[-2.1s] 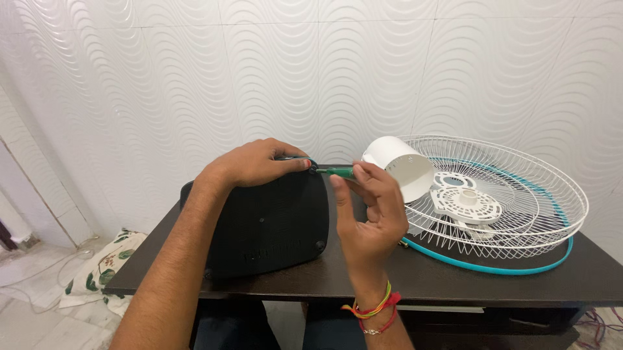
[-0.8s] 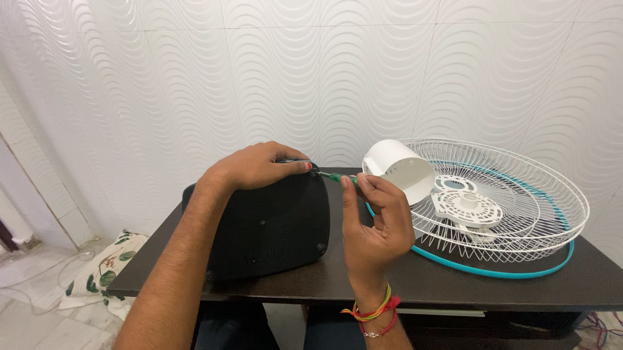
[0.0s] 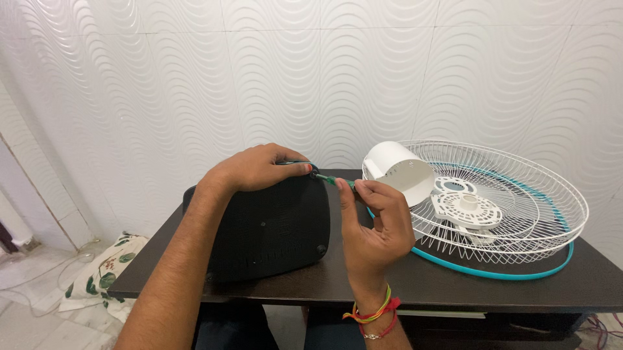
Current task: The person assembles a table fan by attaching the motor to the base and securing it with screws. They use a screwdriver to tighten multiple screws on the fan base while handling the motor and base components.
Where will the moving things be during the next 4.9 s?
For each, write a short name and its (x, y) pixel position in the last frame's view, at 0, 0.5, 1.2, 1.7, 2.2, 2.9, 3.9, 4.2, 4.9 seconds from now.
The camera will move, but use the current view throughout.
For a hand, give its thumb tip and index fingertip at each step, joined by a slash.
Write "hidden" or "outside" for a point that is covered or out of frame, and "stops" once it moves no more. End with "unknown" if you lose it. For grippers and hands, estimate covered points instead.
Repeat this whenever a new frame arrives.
right hand: (341, 186)/(353, 186) (341, 186)/(354, 187) (340, 187)/(353, 186) (340, 186)/(353, 188) (338, 187)/(350, 188) (336, 186)/(344, 171) (330, 190)/(340, 179) (337, 190)/(346, 174) (341, 186)/(347, 175)

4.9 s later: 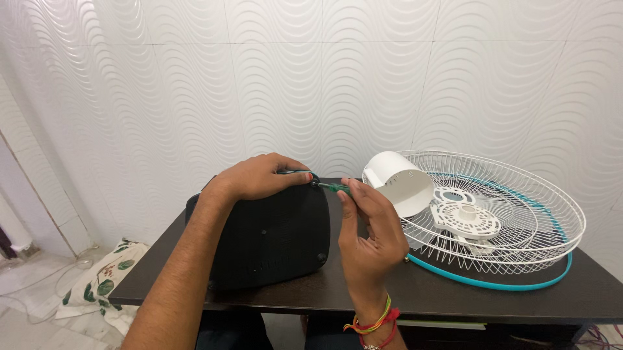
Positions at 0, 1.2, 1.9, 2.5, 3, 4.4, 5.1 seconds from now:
left hand: (309, 177)/(305, 178) (309, 177)/(305, 178) (309, 177)/(304, 176) (308, 178)/(304, 178) (309, 177)/(305, 177) (314, 182)/(325, 175) (314, 187)/(321, 178)
right hand: (342, 195)/(348, 185) (334, 196)/(338, 186) (324, 202)/(334, 190) (330, 200)/(339, 184) (334, 198)/(344, 180) (340, 198)/(347, 183) (340, 198)/(347, 183)

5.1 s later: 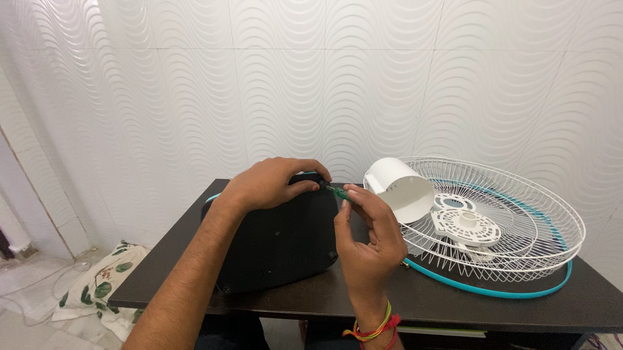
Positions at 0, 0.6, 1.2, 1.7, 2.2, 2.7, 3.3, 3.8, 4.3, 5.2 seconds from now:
small green screwdriver: (342, 193) (343, 193) (342, 192) (341, 192) (331, 201) (335, 196) (339, 201) (337, 198) (336, 202) (334, 204)
right hand: (343, 204)/(351, 190) (344, 205)/(354, 189) (346, 200)/(353, 189) (344, 202)/(351, 192) (325, 211)/(342, 207) (337, 206)/(342, 191) (333, 208)/(349, 212) (334, 208)/(345, 197) (332, 210)/(343, 215) (329, 212)/(340, 220)

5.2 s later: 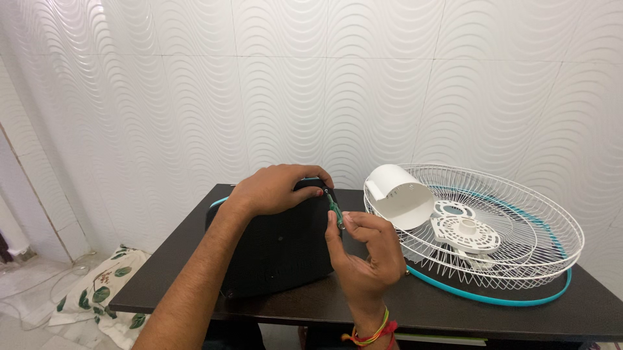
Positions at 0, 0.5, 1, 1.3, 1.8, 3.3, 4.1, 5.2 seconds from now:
small green screwdriver: (336, 209) (336, 209) (336, 203) (341, 201) (342, 205) (353, 210) (358, 205) (356, 203)
right hand: (331, 217)/(342, 226) (331, 217)/(344, 227) (334, 216)/(342, 210) (340, 213)/(355, 200) (340, 212)/(361, 206) (355, 213)/(372, 208) (360, 208)/(377, 202) (358, 208)/(372, 202)

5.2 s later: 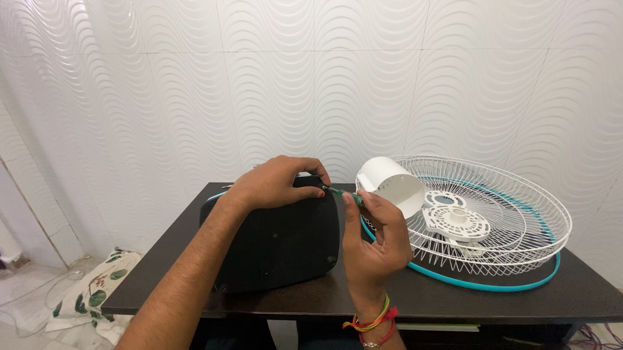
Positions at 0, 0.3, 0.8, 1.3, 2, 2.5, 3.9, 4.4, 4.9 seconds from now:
right hand: (347, 201)/(361, 195) (348, 201)/(359, 195) (347, 200)/(360, 194) (348, 199)/(360, 192) (345, 204)/(358, 193) (334, 208)/(342, 199) (338, 209)/(349, 198) (341, 209)/(354, 196) (346, 206)/(355, 192)

